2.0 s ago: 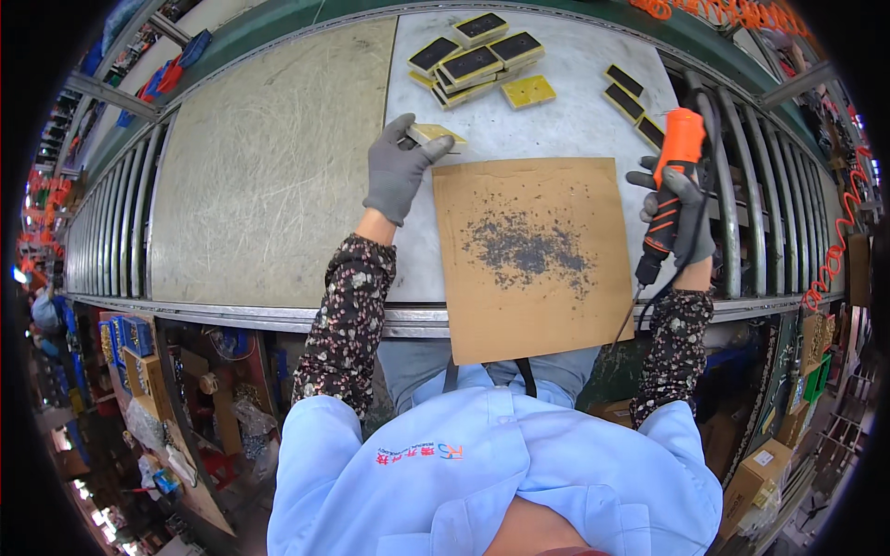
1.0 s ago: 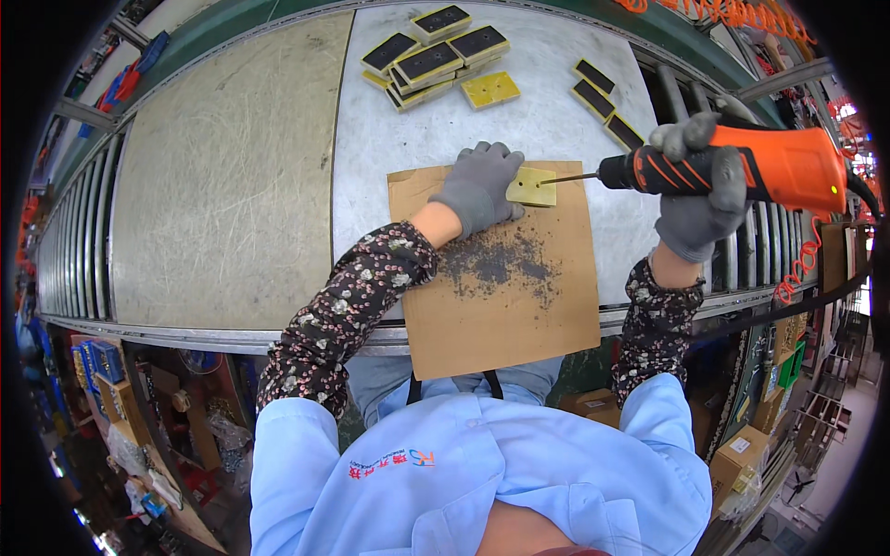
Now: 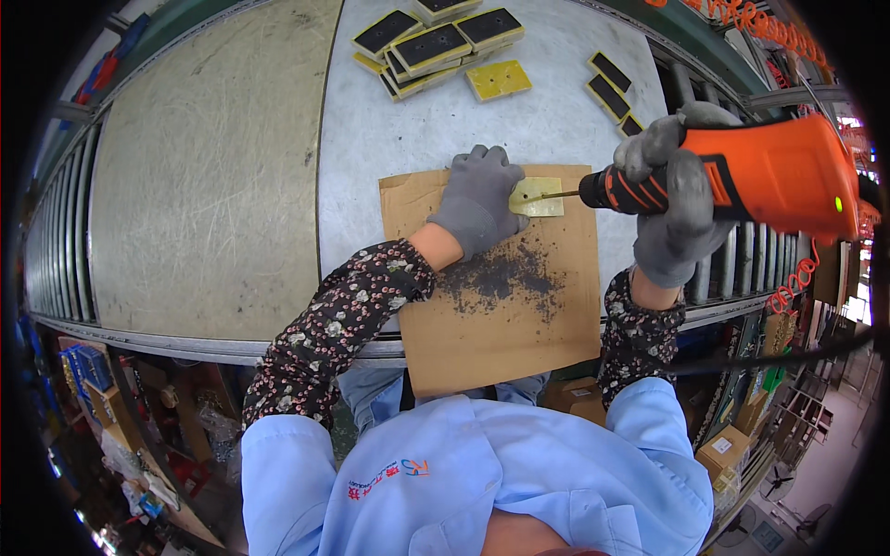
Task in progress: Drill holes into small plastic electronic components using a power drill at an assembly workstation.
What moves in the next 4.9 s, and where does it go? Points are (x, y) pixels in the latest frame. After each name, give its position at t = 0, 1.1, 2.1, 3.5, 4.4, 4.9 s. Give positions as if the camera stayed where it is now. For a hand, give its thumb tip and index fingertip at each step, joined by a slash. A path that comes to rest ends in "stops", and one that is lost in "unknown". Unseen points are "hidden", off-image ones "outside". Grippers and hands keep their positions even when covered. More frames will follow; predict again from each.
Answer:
orange and black power drill: (730, 175) (713, 154) (788, 301) (746, 227) (738, 254) (739, 240)
yellow and black plastic block: (535, 196) (535, 198) (542, 211) stops
left hand: (516, 218)/(515, 180) (518, 219)/(515, 180) (543, 179)/(515, 213) (525, 234)/(520, 197) stops
right hand: (675, 150)/(685, 96) (647, 135)/(664, 73) (796, 310)/(816, 233) (706, 198)/(724, 138) (781, 295)/(784, 171) (745, 245)/(743, 146)

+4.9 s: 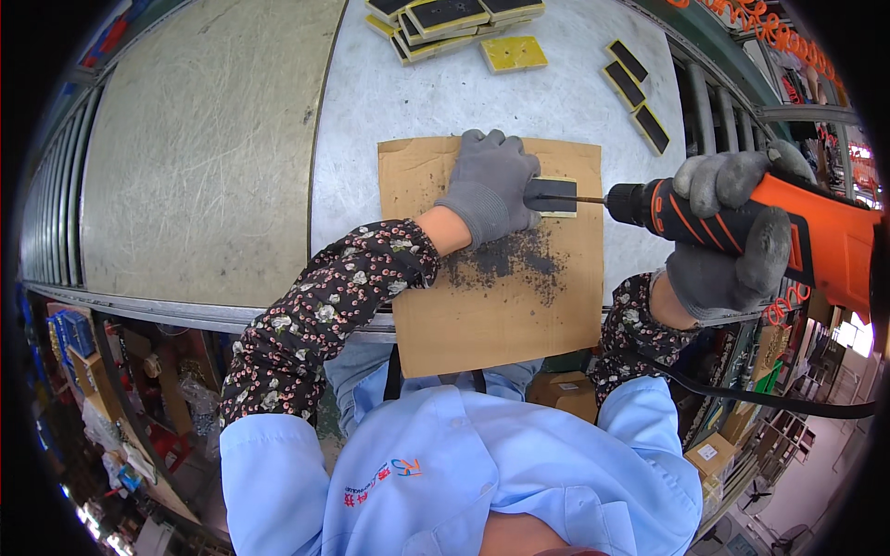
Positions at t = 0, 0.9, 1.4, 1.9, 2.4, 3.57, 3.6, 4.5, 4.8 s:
orange and black power drill: (765, 229) (786, 225) (760, 427) (713, 489) (666, 500) (680, 498) (680, 492) (697, 504) (701, 480)
yellow and black plastic block: (549, 197) (548, 191) (551, 191) (512, 221) (527, 240) (496, 228) (498, 228) (497, 214) (500, 227)
left hand: (527, 218)/(527, 178) (532, 209)/(526, 175) (534, 214)/(519, 193) (482, 216)/(521, 239) (494, 232)/(523, 253) (467, 227)/(506, 244) (465, 226)/(504, 241) (491, 243)/(482, 214) (489, 268)/(492, 215)
right hand: (773, 234)/(771, 136) (742, 190)/(765, 134) (778, 455)/(811, 388) (702, 515)/(767, 457) (616, 502)/(678, 445) (654, 509)/(717, 457) (649, 503)/(711, 446) (686, 535)/(750, 496) (697, 513)/(765, 466)

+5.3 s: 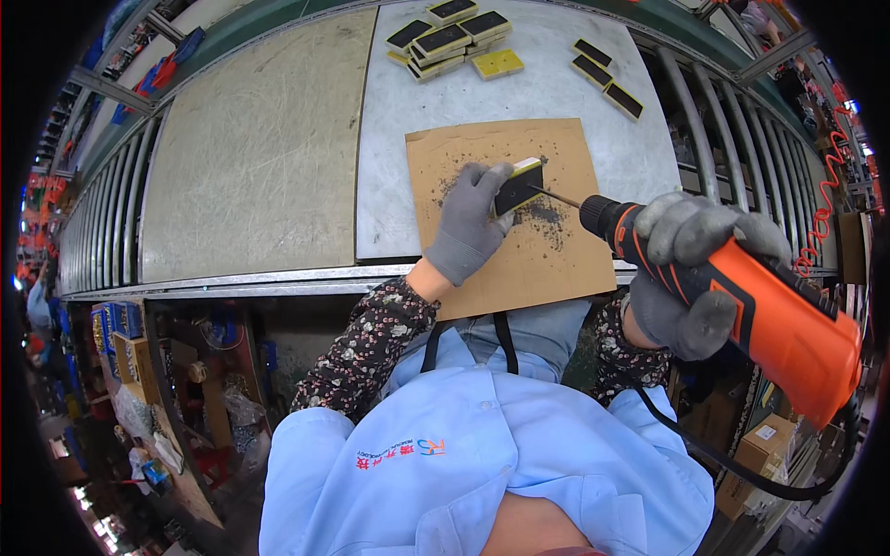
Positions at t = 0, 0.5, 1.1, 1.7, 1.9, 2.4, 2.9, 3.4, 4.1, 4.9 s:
orange and black power drill: (730, 288) (732, 266) (738, 274) (726, 265) (728, 235) (710, 265) (759, 239) (760, 229) (753, 202) (575, 16)
yellow and black plastic block: (515, 186) (506, 183) (504, 173) (505, 177) (507, 176) (515, 181) (505, 59) (494, 57) stops
yellow and black plastic block: (591, 71) (591, 71) (591, 71) (591, 71) (591, 71) (591, 71) (591, 71) (596, 77) (537, 109) (492, 144)
left hand: (504, 215)/(506, 167) (501, 209)/(494, 163) (504, 202)/(487, 153) (499, 204)/(494, 156) (503, 201)/(501, 155) (507, 204)/(502, 162) (501, 75)/(486, 48) (575, 80)/(600, 77) (522, 125)/(513, 90) (486, 174)/(480, 142)
right hand: (720, 328)/(758, 222) (724, 263)/(749, 180) (759, 318)/(786, 205) (713, 286)/(741, 173) (689, 229)/(716, 133) (666, 293)/(694, 181) (787, 258)/(784, 203) (784, 244)/(779, 196) (786, 213)/(774, 150) (530, 25)/outside

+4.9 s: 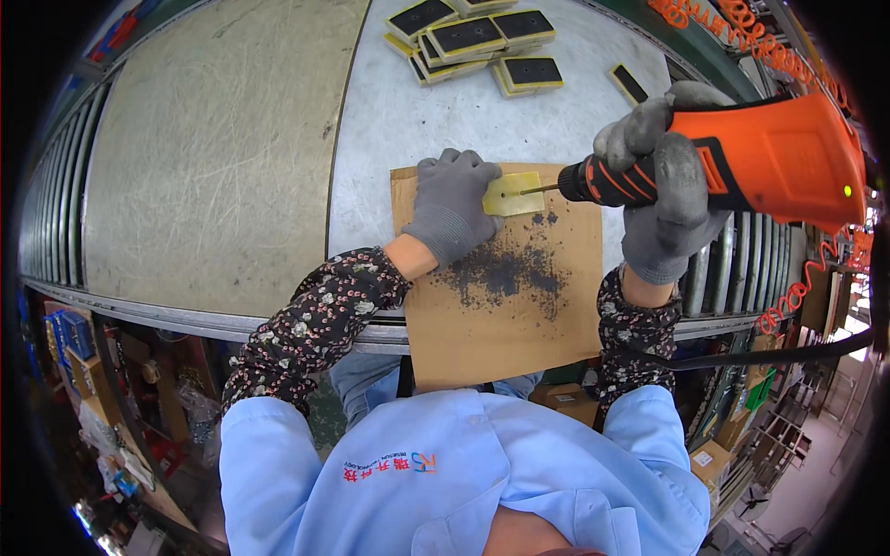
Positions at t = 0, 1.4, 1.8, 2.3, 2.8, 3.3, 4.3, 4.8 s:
orange and black power drill: (723, 164) (708, 153) (809, 321) (771, 279) (739, 218) (734, 190) (747, 204) (729, 190)
yellow and black plastic block: (513, 195) (514, 195) (532, 195) (518, 207) stops
left hand: (492, 216)/(492, 175) (498, 220)/(495, 176) (518, 207)/(498, 173) (503, 168)/(466, 192) (486, 222)/(485, 183) (489, 216)/(484, 182) (494, 219)/(491, 182) (492, 220)/(491, 183)
right hand: (666, 142)/(682, 80) (624, 129)/(647, 82) (809, 320)/(825, 204) (773, 287)/(787, 196) (744, 227)/(743, 127) (687, 167)/(696, 103) (739, 190)/(731, 95) (710, 175)/(704, 94)

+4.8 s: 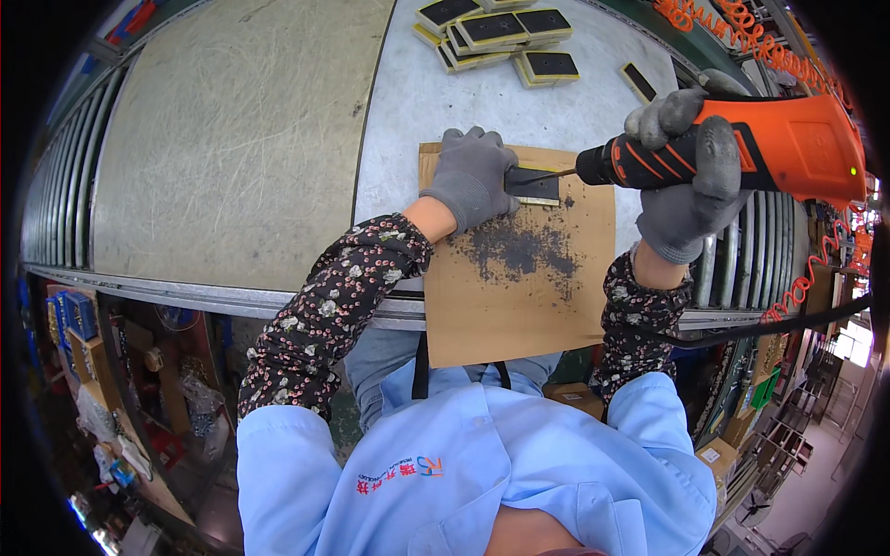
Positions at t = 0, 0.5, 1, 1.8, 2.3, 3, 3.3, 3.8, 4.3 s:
orange and black power drill: (730, 150) (710, 132) (784, 300) (749, 389) (731, 392) (722, 381) (721, 444) (719, 473) (697, 472)
yellow and black plastic block: (531, 185) (530, 185) (528, 179) (509, 204) (530, 240) (543, 229) (542, 231) (521, 204) (523, 208)
left hand: (509, 203)/(508, 169) (509, 203)/(507, 167) (519, 194)/(503, 157) (492, 198)/(530, 220) (513, 235)/(539, 245) (523, 232)/(554, 240) (518, 224)/(539, 229) (495, 202)/(535, 220) (501, 205)/(529, 214)
right hand: (713, 135)/(704, 73) (664, 112)/(664, 68) (798, 314)/(804, 243) (749, 428)/(801, 359) (713, 401)/(744, 331) (701, 386)/(728, 321) (691, 452)/(741, 394) (701, 511)/(773, 472) (645, 487)/(711, 436)

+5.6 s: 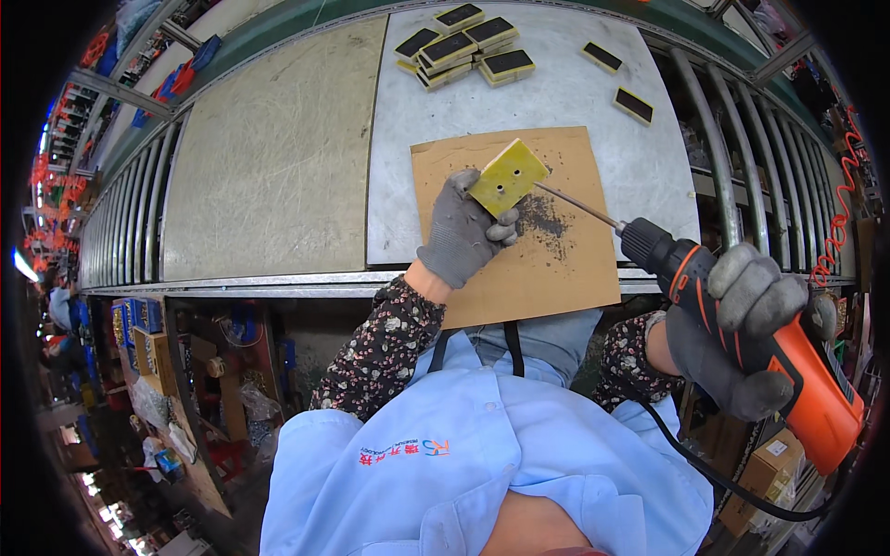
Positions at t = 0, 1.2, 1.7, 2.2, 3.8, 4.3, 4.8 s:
orange and black power drill: (751, 334) (781, 326) (778, 289) (779, 288) (723, 145) (691, 120) (715, 136)
yellow and black plastic block: (508, 178) (526, 107) (510, 44) (510, 56) stops
yellow and black plastic block: (634, 106) (634, 106) (634, 106) hidden (572, 198) stops
left hand: (472, 170)/(506, 183) (509, 115)/(504, 108) (535, 79)/(537, 49) (630, 102)/(641, 89) (555, 215)/(562, 177) stops
right hand: (770, 407)/(833, 298) (796, 384)/(826, 321) (800, 334)/(815, 271) (794, 330)/(814, 251) (725, 146)/(712, 89) (653, 113)/(664, 79) (698, 133)/(693, 71)

